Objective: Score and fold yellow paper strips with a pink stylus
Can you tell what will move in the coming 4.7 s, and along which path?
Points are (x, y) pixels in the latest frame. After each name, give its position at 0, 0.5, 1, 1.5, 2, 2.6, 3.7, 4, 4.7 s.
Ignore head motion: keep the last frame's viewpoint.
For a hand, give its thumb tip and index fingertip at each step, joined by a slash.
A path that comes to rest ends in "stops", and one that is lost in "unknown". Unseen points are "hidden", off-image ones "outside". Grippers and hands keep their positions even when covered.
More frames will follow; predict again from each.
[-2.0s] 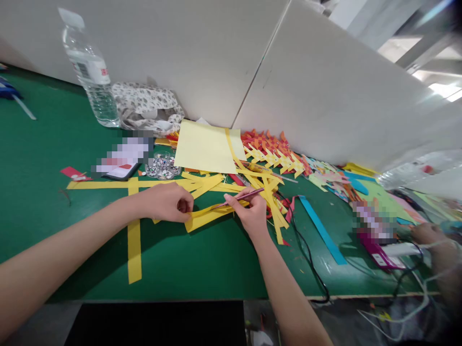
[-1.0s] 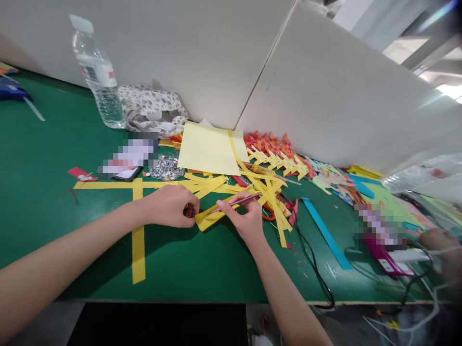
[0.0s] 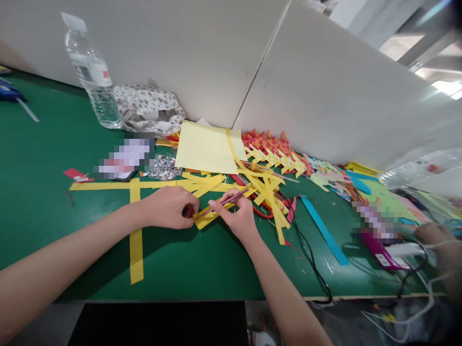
pink stylus: (230, 199) (237, 198) (238, 199) (232, 189) (232, 190) (235, 191) (238, 191) (231, 192) (229, 194)
left hand: (190, 219)/(191, 220) (191, 218)/(191, 221) (199, 213)/(195, 214) stops
right hand: (211, 201)/(222, 204) (223, 196)/(232, 200) (220, 198)/(229, 202) (213, 196)/(220, 193) (214, 196)/(221, 195) (217, 195)/(224, 196) (218, 194)/(226, 197) (211, 199)/(220, 199) (208, 203)/(218, 200)

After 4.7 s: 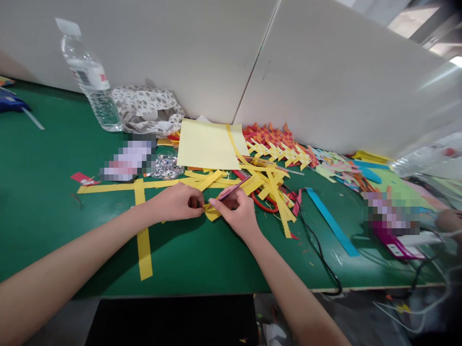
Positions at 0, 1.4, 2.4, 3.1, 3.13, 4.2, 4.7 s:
left hand: (202, 210)/(201, 211) (202, 210)/(201, 212) (203, 210)/(201, 212) (201, 195)/(199, 196) (200, 193)/(198, 193) (172, 151)/(167, 154) (178, 155)/(172, 152)

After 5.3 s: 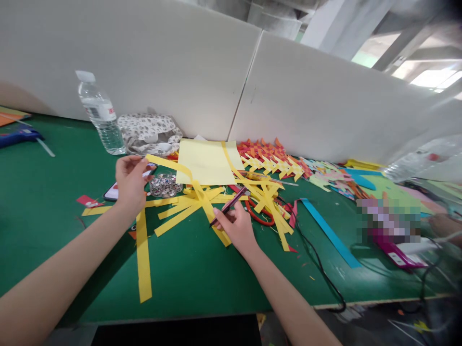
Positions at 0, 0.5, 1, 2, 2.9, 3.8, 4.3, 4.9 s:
pink stylus: (230, 204) (230, 211) (236, 213) (234, 216) (226, 216) (230, 216) stops
yellow paper strip: (213, 216) (218, 224) (218, 226) (217, 226) (216, 231) stops
yellow paper strip: (170, 164) (207, 200) (209, 206) (208, 200) (209, 199) (211, 206) stops
left hand: (149, 160)/(139, 159) (207, 204)/(206, 198) (209, 205)/(209, 203) (200, 192)/(199, 201) (208, 207)/(205, 212) (209, 211)/(206, 216) (205, 204)/(202, 216) (208, 211)/(207, 215)
right hand: (214, 210)/(224, 212) (218, 209)/(226, 206) (213, 214)/(229, 212) (212, 214)/(228, 214) (207, 224)/(221, 216) (209, 219)/(226, 216) stops

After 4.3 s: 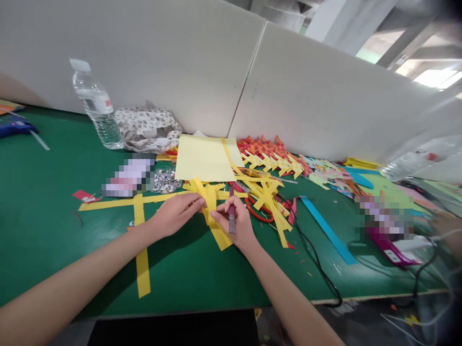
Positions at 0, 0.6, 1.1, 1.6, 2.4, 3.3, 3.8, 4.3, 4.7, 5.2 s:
pink stylus: (232, 212) (230, 213) (230, 213) (232, 210) (246, 206) (231, 209) (242, 205) (244, 203) (251, 201) (249, 208)
yellow paper strip: (216, 226) (215, 227) (214, 228) (215, 228) (215, 228) (213, 216) (214, 199) (216, 225) (214, 214) (214, 213)
yellow paper strip: (211, 201) (212, 203) (210, 202) (213, 202) (219, 215) (180, 176) (182, 164) (183, 175) stops
left hand: (204, 200)/(202, 212) (207, 208)/(206, 212) (205, 204)/(205, 210) (207, 210)/(207, 215) (210, 218)/(211, 223) (181, 175)/(175, 164) (192, 183)/(185, 168) (210, 220)/(214, 205) (200, 213)/(200, 216) (201, 214)/(198, 215)
right hand: (211, 215)/(227, 212) (209, 216)/(224, 213) (209, 216)/(224, 214) (211, 212)/(227, 210) (228, 197)/(243, 202) (218, 211)/(227, 210) (234, 211)/(234, 206) (237, 209)/(238, 204) (235, 200)/(243, 202) (243, 196)/(229, 198)

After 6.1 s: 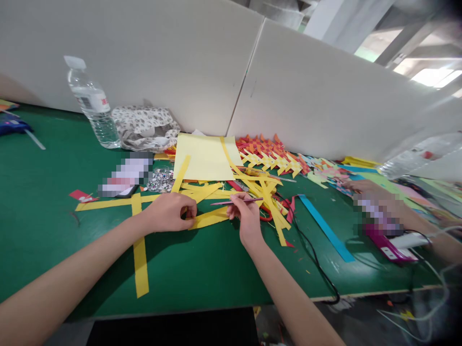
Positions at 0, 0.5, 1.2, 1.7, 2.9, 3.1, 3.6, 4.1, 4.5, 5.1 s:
pink stylus: (238, 202) (229, 206) (228, 208) (228, 208) (236, 208) (232, 207) (227, 209) (230, 208) (225, 210) (237, 206)
right hand: (231, 195)/(232, 201) (222, 200)/(228, 208) (221, 202)/(228, 209) (218, 204)/(224, 210) (226, 202)/(233, 210) (222, 202)/(228, 210) (214, 205)/(221, 211) (221, 202)/(227, 209) (212, 206)/(220, 213) (226, 201)/(232, 210)

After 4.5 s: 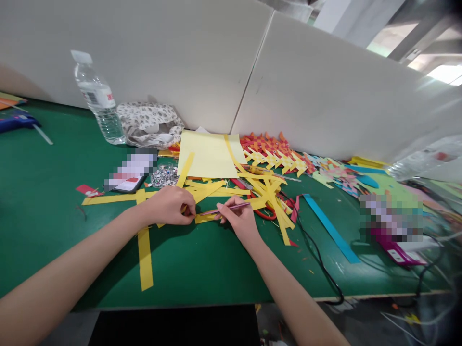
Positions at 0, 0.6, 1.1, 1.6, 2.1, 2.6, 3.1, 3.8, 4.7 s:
pink stylus: (230, 208) (241, 204) (237, 205) (230, 207) (238, 205) (234, 205) (229, 207) stops
right hand: (217, 204)/(224, 210) (231, 199)/(237, 208) (225, 200)/(233, 207) (217, 204)/(225, 209) (226, 200)/(233, 206) (224, 200)/(230, 207) (218, 203)/(225, 208) stops

